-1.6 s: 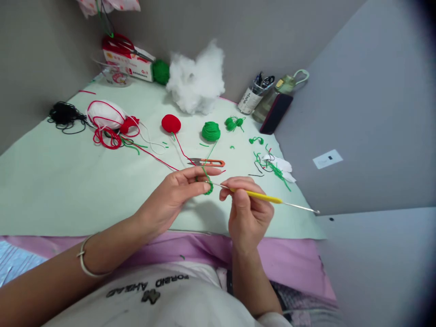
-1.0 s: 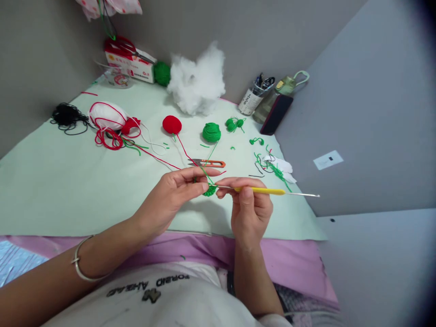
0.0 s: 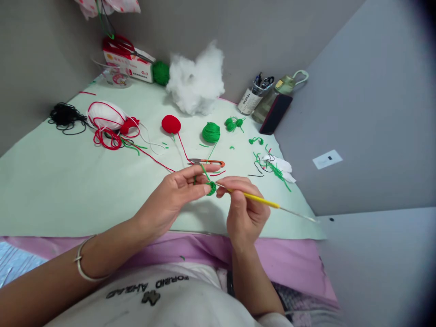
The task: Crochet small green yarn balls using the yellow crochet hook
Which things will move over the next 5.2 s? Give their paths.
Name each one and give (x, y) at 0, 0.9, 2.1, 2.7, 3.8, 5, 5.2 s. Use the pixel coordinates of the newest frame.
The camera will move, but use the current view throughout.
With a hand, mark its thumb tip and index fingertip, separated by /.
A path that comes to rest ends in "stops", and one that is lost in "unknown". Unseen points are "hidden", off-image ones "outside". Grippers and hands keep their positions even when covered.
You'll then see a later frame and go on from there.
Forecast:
yellow crochet hook: (255, 198) (247, 195) (210, 160) (214, 146) (199, 125) (181, 137) (178, 144)
small green crochet piece: (212, 188) (214, 190) (188, 165) (188, 140) (192, 147) (188, 153) (186, 161)
left hand: (214, 184)/(219, 167) (218, 189)/(221, 175) (196, 159)/(191, 157) (194, 132)/(189, 136) (193, 146)/(184, 145) (194, 153)/(194, 153) (191, 162)/(187, 160)
right hand: (237, 189)/(225, 188) (223, 186)/(215, 182) (201, 168)/(192, 169) (190, 144)/(193, 154) unknown

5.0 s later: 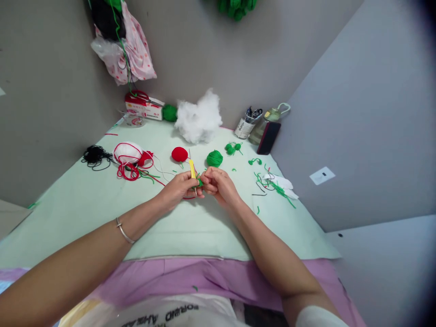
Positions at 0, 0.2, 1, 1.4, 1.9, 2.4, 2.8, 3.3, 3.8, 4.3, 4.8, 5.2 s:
yellow crochet hook: (193, 170) (191, 175) (198, 176) (195, 174) (187, 173) (182, 184) (191, 197) (184, 204) (185, 205) (187, 205) (183, 208) (182, 208)
left hand: (204, 182)/(204, 182) (202, 190)/(198, 188) (201, 193)/(201, 192) (201, 190)/(201, 188) (200, 182)/(196, 183) (196, 181)/(199, 184) (195, 180)/(195, 184) (199, 183)/(195, 181) (199, 179)/(200, 184) (202, 180)/(193, 182) (198, 184)/(196, 185) (197, 182)/(197, 184)
right hand: (205, 174)/(211, 180) (204, 183)/(210, 186) (198, 185)/(205, 189) (205, 181)/(209, 186) (208, 173)/(210, 179) (206, 172)/(207, 174) (204, 174)/(204, 177) (201, 175)/(200, 179) (197, 181)/(196, 184) (197, 182)/(193, 186) (199, 183)/(198, 186) (196, 180)/(198, 184)

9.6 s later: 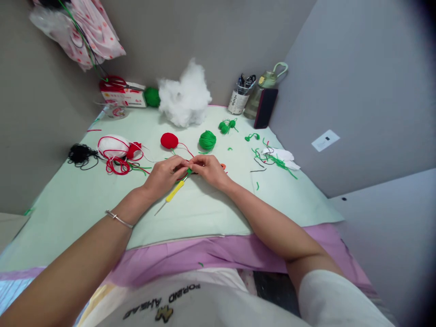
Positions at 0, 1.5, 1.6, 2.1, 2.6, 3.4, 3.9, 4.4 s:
yellow crochet hook: (174, 191) (176, 191) (176, 191) (176, 191) (189, 191) stops
left hand: (189, 169)/(188, 170) (191, 166)/(188, 168) (192, 168)/(188, 169) (192, 169)/(184, 171) (192, 168)/(182, 168) (188, 166)/(184, 165) (190, 166)/(184, 165) (187, 167)/(180, 165)

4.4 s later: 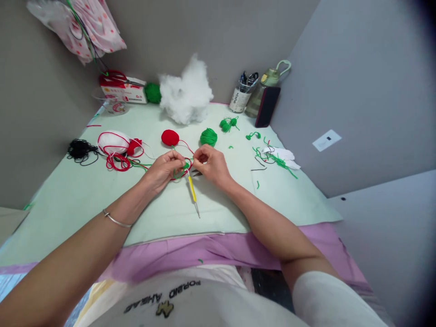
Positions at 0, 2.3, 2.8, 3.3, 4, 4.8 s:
yellow crochet hook: (192, 190) (192, 184) (189, 188) (188, 183) (217, 150) (218, 174)
small green crochet piece: (186, 166) (176, 162) (176, 162) (176, 162) (179, 155) (190, 170)
right hand: (196, 160)/(196, 163) (198, 184)/(190, 185) (190, 185)/(190, 189) (191, 181)/(185, 182) (207, 153)/(201, 147) (200, 169)/(191, 167)

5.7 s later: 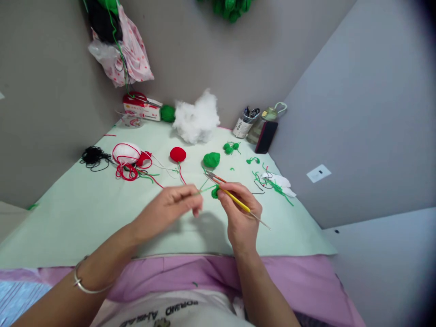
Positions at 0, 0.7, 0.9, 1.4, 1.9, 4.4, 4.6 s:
yellow crochet hook: (236, 201) (227, 207) (228, 205) (228, 209) (228, 207) (292, 234) (277, 238)
small green crochet piece: (215, 193) (208, 194) (206, 195) (206, 194) (206, 200) (283, 261) (267, 264)
green yarn ball: (212, 160) (212, 160) (212, 160) (212, 160) (212, 160) (205, 171) (207, 172)
left hand: (202, 195)/(197, 211) (208, 197)/(204, 199) (208, 197)/(205, 200) (208, 197)/(203, 191) (209, 200)/(205, 196) (188, 175)/(190, 166) (208, 178)/(212, 173)
right hand: (218, 192)/(219, 189) (211, 196)/(210, 193) (209, 197)/(211, 193) (210, 199)/(211, 198) (211, 200)/(211, 198) (296, 261)/(286, 257) (278, 270)/(275, 259)

